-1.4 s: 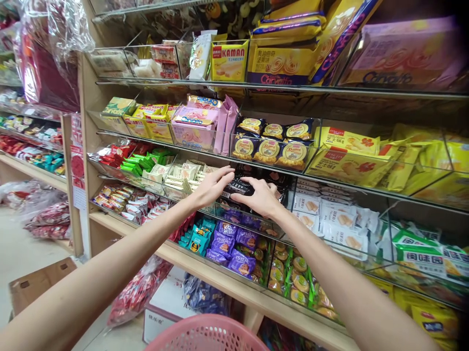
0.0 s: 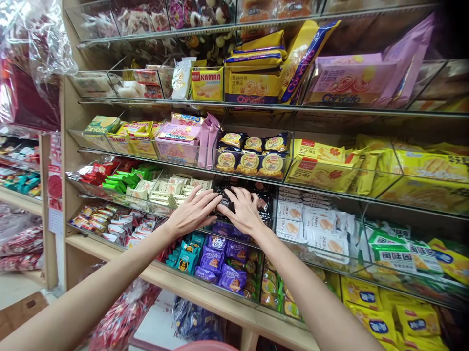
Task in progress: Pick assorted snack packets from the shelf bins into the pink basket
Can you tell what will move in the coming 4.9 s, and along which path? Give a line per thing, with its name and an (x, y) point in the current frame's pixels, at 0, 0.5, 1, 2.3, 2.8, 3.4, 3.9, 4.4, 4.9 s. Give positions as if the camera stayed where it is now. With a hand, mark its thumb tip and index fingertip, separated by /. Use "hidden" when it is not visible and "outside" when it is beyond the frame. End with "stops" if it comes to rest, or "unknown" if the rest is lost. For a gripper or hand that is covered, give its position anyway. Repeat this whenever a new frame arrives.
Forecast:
left hand: (215, 216)/(222, 198) (209, 198)/(212, 186) (218, 186)/(218, 186) (230, 183)/(239, 181) (230, 183)/(235, 183) (236, 184)/(236, 185) (244, 180)/(241, 183) (237, 184)/(233, 195) (226, 208)/(227, 188)
right hand: (221, 205)/(225, 191) (218, 208)/(224, 191) (218, 207)/(224, 192) (222, 206)/(226, 198) (222, 205)/(225, 196) (222, 206)/(226, 198) (221, 206)/(226, 197) (222, 205)/(225, 194) (231, 197)/(229, 192)

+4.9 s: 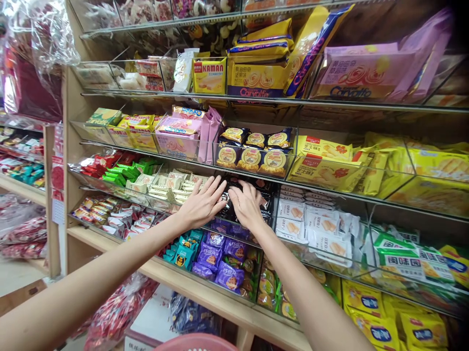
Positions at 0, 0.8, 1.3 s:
left hand: (225, 204)/(227, 184) (223, 207)/(229, 187) (226, 216)/(233, 192)

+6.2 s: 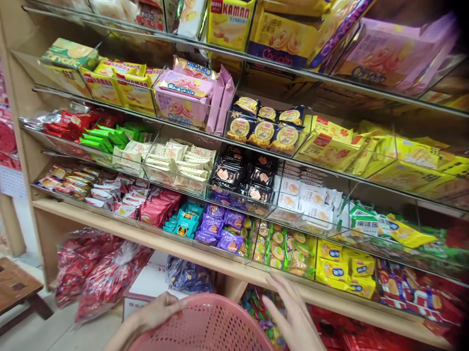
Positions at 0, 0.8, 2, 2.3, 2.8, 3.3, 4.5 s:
pink plastic basket: (205, 330) hidden hidden (206, 327) (208, 322) (204, 333) outside
bunch of purple snack packets: (230, 243) (230, 243) (221, 233) (221, 234) (218, 229) (213, 228) outside
right hand: (260, 285)/(257, 266) (204, 247)/(208, 217) (208, 239)/(208, 220) (204, 242)/(206, 219) (208, 239)/(211, 216) (209, 237)/(221, 213) outside

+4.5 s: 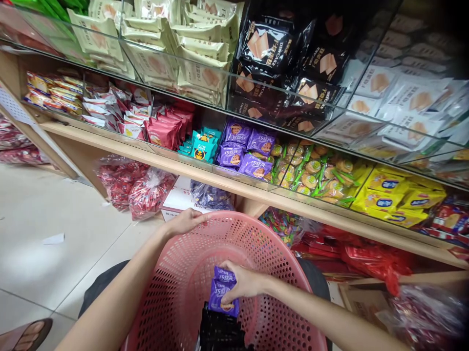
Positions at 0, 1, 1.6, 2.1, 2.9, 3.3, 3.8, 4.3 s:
pink plastic basket: (224, 292) (225, 280) (227, 259) (226, 250) (226, 250) (227, 252) (227, 255) (225, 267)
purple snack packet: (256, 168) (256, 168) (256, 168) (251, 164) (250, 164) (250, 163) (260, 154) (236, 253)
left hand: (213, 218)/(205, 229) (212, 218)/(204, 229) (212, 215)/(205, 228) (210, 216)/(196, 224) (211, 215)/(197, 225) (211, 214)/(198, 225) (210, 215)/(204, 228) (211, 216)/(204, 228)
right hand: (224, 311)/(217, 273) (216, 308)/(216, 284) (249, 183)/(246, 167) (251, 170)/(253, 156) (249, 170)/(251, 157) (249, 171)/(249, 156) (257, 162)/(258, 146) (234, 260)/(233, 242)

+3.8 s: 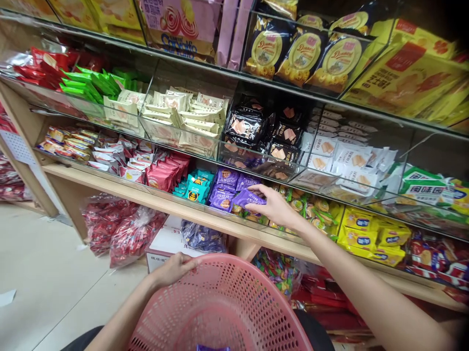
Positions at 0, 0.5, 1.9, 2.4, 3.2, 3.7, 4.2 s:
pink plastic basket: (220, 313) (217, 330) (219, 306) (217, 300) (216, 289) (219, 293) (218, 306)
purple snack packet: (248, 199) (230, 309) hidden hidden hidden hidden hidden
right hand: (246, 206)/(247, 191) (227, 319)/(226, 295) unknown

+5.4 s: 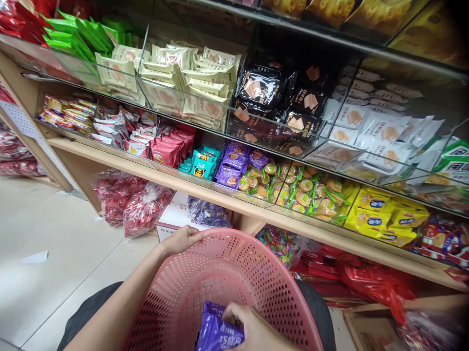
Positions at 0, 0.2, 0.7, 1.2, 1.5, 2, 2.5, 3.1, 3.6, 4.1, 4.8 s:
pink plastic basket: (222, 299) (222, 300) (223, 301) (223, 297) (222, 284) (224, 271) (223, 267) (222, 263) stops
purple snack packet: (218, 330) (218, 331) (215, 331) (216, 326) (219, 311) hidden hidden hidden hidden hidden hidden
purple snack packet: (237, 153) (237, 153) (237, 153) (237, 153) (237, 153) (237, 153) (233, 156) (239, 158) (256, 170) (251, 184) (240, 198)
right hand: outside/(220, 327) outside/(216, 325) outside/(209, 311) outside/(211, 307) (228, 263)/(224, 240) (233, 168)/(236, 153) (230, 169)/(236, 152) (235, 167)/(239, 152) (253, 168)/(252, 168) (253, 181)/(247, 180) (245, 196)/(244, 193)

